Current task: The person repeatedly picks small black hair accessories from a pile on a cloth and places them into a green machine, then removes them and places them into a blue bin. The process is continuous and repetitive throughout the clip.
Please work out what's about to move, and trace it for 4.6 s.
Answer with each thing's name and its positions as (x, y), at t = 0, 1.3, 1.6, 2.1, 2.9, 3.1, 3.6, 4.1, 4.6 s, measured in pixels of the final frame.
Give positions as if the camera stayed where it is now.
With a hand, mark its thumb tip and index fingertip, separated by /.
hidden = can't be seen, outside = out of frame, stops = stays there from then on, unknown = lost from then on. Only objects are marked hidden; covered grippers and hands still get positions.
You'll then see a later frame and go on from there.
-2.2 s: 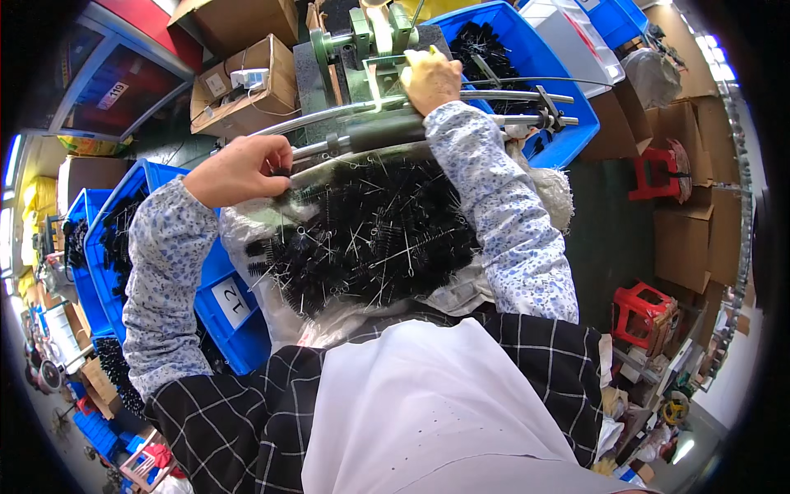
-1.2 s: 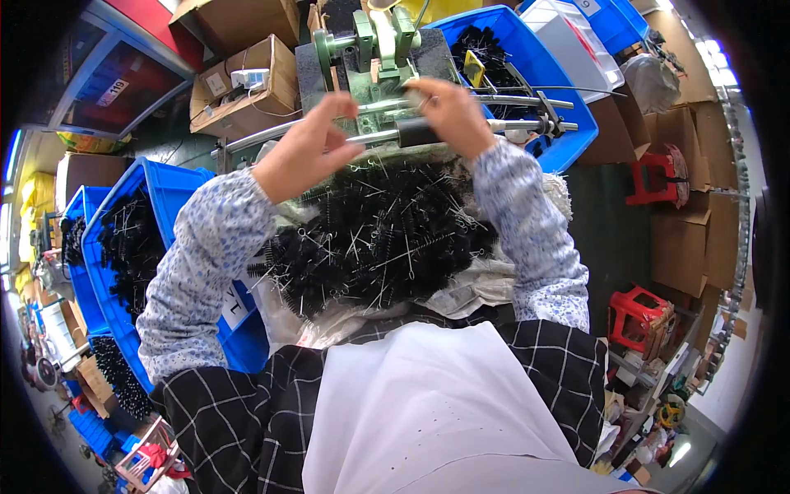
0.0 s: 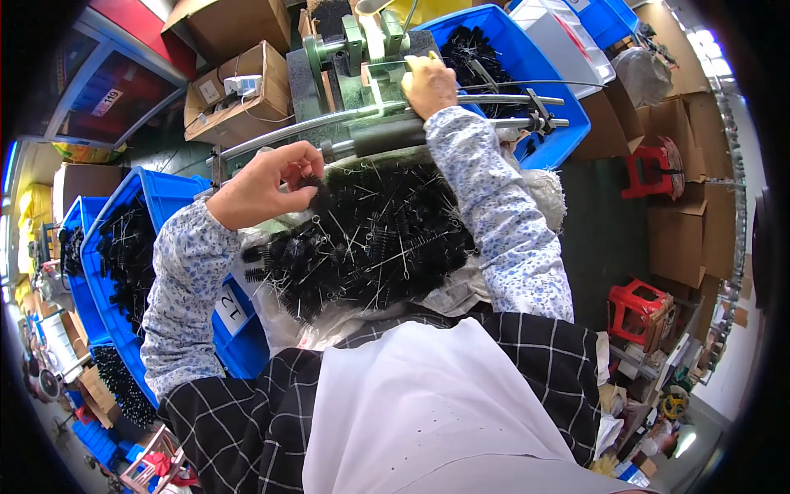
black wire-stem brush: (316, 188) (394, 81) (403, 61) (395, 57) (377, 64) (411, 61) hidden hidden hidden
black wire-stem brush: hidden hidden (301, 248) (285, 240) (287, 194) (279, 204) (320, 197) (412, 63) (406, 59)
black wire-stem brush: hidden hidden hidden hidden hidden hidden hidden (281, 233) (260, 232)
sliding machine handle with black grip: (390, 136) (420, 129) (420, 129) (420, 129) (375, 136) (422, 129) stops
left hand: (308, 195)/(315, 175) (319, 183)/(312, 138) (302, 263)/(301, 224) (280, 251)/(279, 214) (264, 205)/(254, 168) (257, 222)/(253, 200) (314, 207)/(311, 191) (286, 237)/(277, 214) (259, 239)/(254, 222)
right hand: (406, 73)/(409, 62) (407, 88)/(406, 79) (417, 64)/(413, 61) (409, 60)/(403, 54) (397, 72)/(402, 70) (431, 67)/(436, 63) (459, 71)/(456, 52) (432, 68)/(427, 62) (421, 65)/(419, 57)

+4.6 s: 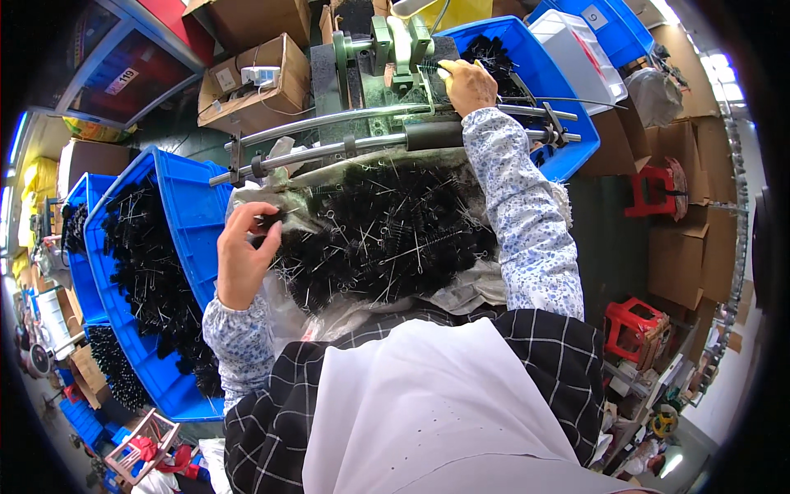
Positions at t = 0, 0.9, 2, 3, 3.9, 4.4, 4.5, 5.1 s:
black wire-stem brush: (428, 64) (400, 68) hidden hidden hidden hidden hidden hidden
black wire-stem brush: (276, 220) (269, 199) (414, 84) (434, 64) (449, 66) hidden hidden hidden
black wire-stem brush: hidden hidden hidden (307, 226) (299, 180) (348, 173) (388, 97) (430, 66)
sliding machine handle with black grip: (442, 135) (397, 139) (449, 134) stops
left hand: (274, 227)/(271, 210) (267, 216)/(255, 196) (310, 206)/(307, 162) (309, 235)/(308, 213) (289, 191)/(283, 174) (342, 193)/(330, 165) (322, 218)/(312, 189) (307, 273)/(302, 245)
right hand: (443, 71)/(441, 63) (416, 78)/(420, 67) (437, 93)/(426, 81) (454, 80)/(457, 63) (480, 65)/(474, 62) (365, 180)/(351, 161) (417, 112)/(401, 104) (448, 70)/(441, 62)

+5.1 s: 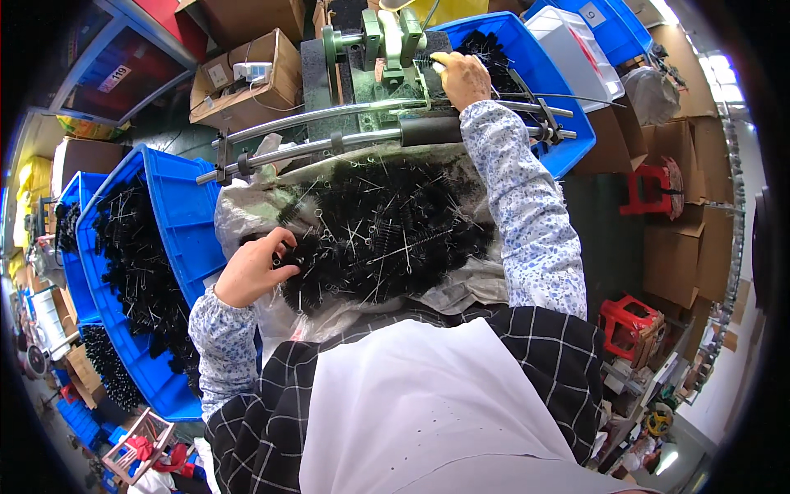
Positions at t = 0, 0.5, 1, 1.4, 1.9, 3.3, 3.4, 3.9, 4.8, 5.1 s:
black wire-stem brush: (422, 61) (419, 59) (413, 60) (458, 55) hidden hidden hidden hidden hidden hidden
black wire-stem brush: (289, 256) (265, 242) (215, 220) (308, 194) (381, 94) (391, 62) (397, 62) (442, 57) hidden hidden
black wire-stem brush: hidden hidden hidden hidden hidden (278, 202) (275, 201) (303, 179) (423, 62) (418, 61)
black wire-stem brush: hidden hidden hidden hidden hidden hidden hidden hidden (282, 248) (250, 231)
sliding machine handle with black grip: (438, 130) (424, 129) (419, 131) (438, 131) (438, 131) (389, 132) (396, 132) (439, 129) stops
left hand: (295, 272)/(290, 244) (265, 257)/(259, 231) (210, 233)/(203, 207) (301, 210)/(297, 186) (304, 198)/(300, 152) (262, 211)/(269, 190) (258, 209)/(264, 189) (284, 191)/(296, 167) (281, 257)/(278, 243) (250, 239)/(244, 221)
right hand: (440, 65)/(433, 57) (439, 72)/(442, 57) (435, 70)/(438, 60) (484, 58)/(476, 52) (403, 109)/(390, 99) (410, 72)/(415, 66) (416, 72)/(420, 65) (485, 56)/(479, 51) (439, 68)/(433, 59) (435, 64)/(428, 56)

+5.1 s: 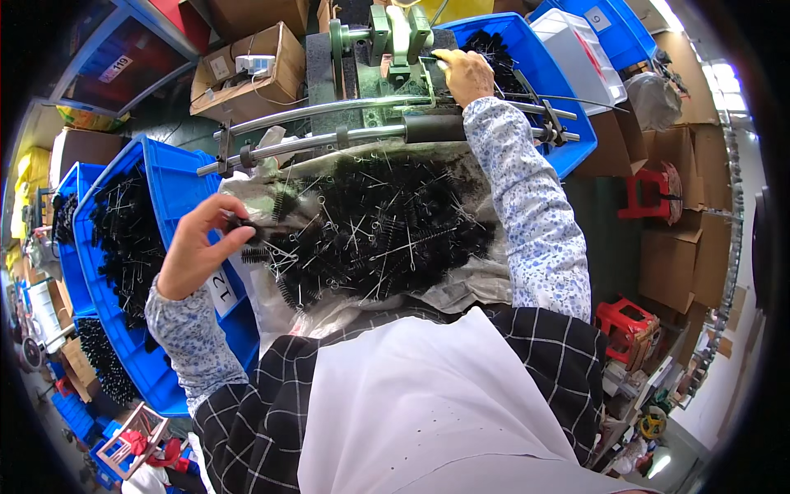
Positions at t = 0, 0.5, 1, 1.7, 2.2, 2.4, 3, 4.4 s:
black wire-stem brush: (251, 226) (248, 208) (251, 176) (363, 127) (432, 58) (430, 57) (434, 54) hidden
black wire-stem brush: (285, 204) (285, 204) (285, 204) (286, 206) (286, 207) (283, 206) (249, 181) (341, 134)
sliding machine handle with black grip: (442, 127) (433, 128) (422, 128) (444, 127) stops
left hand: (251, 234)/(244, 216) (252, 218)/(245, 193) (244, 193)/(242, 166) (351, 140)/(349, 118) (280, 218)/(286, 194) (275, 217)/(284, 192) (257, 186)/(256, 168) (337, 147)/(336, 124)
right hand: (440, 61)/(433, 53) (447, 71)/(451, 57) (437, 68)/(443, 60) (421, 103)/(412, 86) (451, 67)/(445, 57) (446, 65)/(441, 57) (448, 70)/(454, 52) (462, 72)/(459, 61)

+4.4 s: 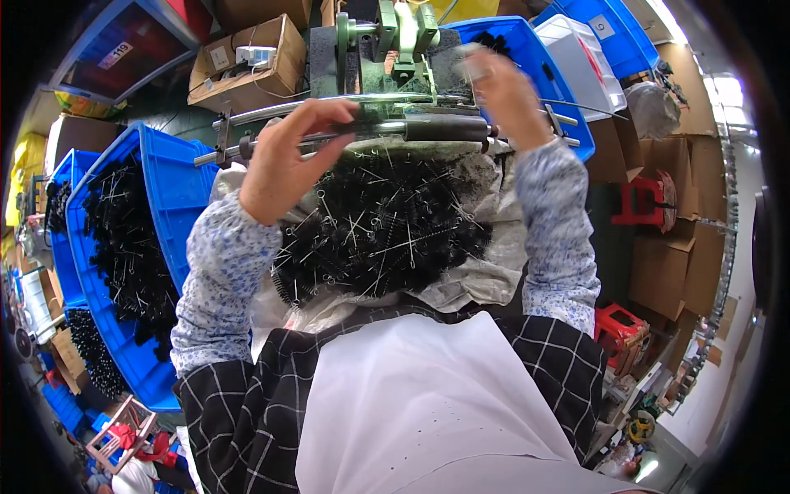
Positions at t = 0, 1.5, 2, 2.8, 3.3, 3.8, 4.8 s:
black wire-stem brush: (348, 127) (418, 59) (443, 57) hidden hidden hidden hidden
black wire-stem brush: hidden (250, 162) (251, 144) (385, 98) (431, 57) (434, 52) (456, 58)
black wire-stem brush: (248, 227) (248, 227) (248, 227) (247, 227) (246, 227) (237, 212) (269, 143)
sliding machine handle with black grip: (446, 127) (411, 127) (444, 126) stops
left hand: (343, 140)/(344, 116) (252, 175)/(249, 150) (255, 157)/(255, 130) (321, 167)/(321, 120) (248, 238)/(244, 217) (236, 220)/(235, 205) (250, 158)/(249, 136)
right hand: (472, 73)/(469, 61) (432, 70)/(439, 56) (461, 65)/(464, 57) (403, 106)/(395, 95) (446, 63)/(442, 54) (448, 65)/(452, 50) (474, 61)/(472, 55)

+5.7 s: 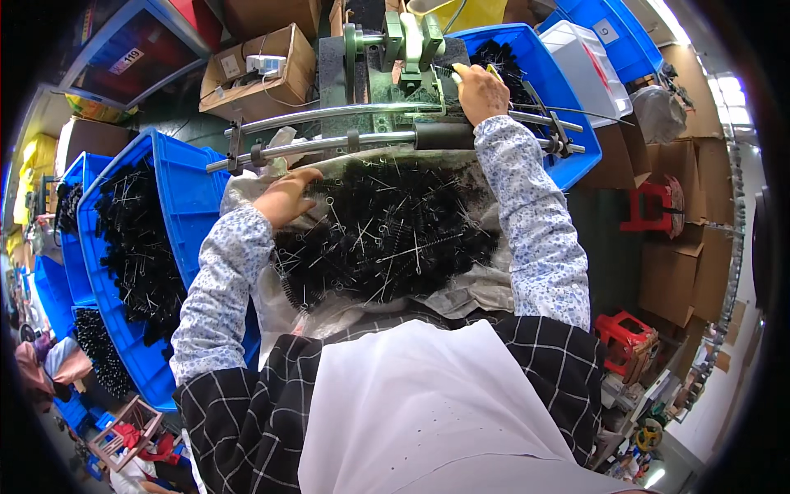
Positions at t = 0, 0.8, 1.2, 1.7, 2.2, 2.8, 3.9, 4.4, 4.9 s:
black wire-stem brush: (443, 68) (461, 80) (415, 71) (468, 70) hidden hidden hidden hidden hidden
black wire-stem brush: (316, 188) (304, 183) (309, 187) (279, 182) (366, 141) (451, 70) (413, 67) (456, 69) hidden
black wire-stem brush: hidden hidden hidden hidden hidden (262, 255) (240, 192) (252, 168) (351, 147)
sliding machine handle with black grip: (452, 136) (456, 131) (400, 127) (457, 136) (457, 136) (457, 136) (406, 136) (457, 135) (457, 135)
left hand: (310, 201)/(318, 176) (290, 190)/(293, 180) (305, 201)/(308, 178) (279, 196)/(275, 179) (358, 164)/(352, 141) (260, 270)/(257, 235) (254, 196)/(248, 179) (253, 178)/(254, 155) (352, 158)/(355, 134)
right hand: (460, 76)/(456, 68) (470, 82)/(474, 65) (431, 73)/(434, 57) (489, 70)/(489, 62) (498, 97)/(480, 78) (465, 78)/(461, 71) (431, 76)/(435, 67) (477, 71)/(479, 65) (492, 82)/(488, 72)

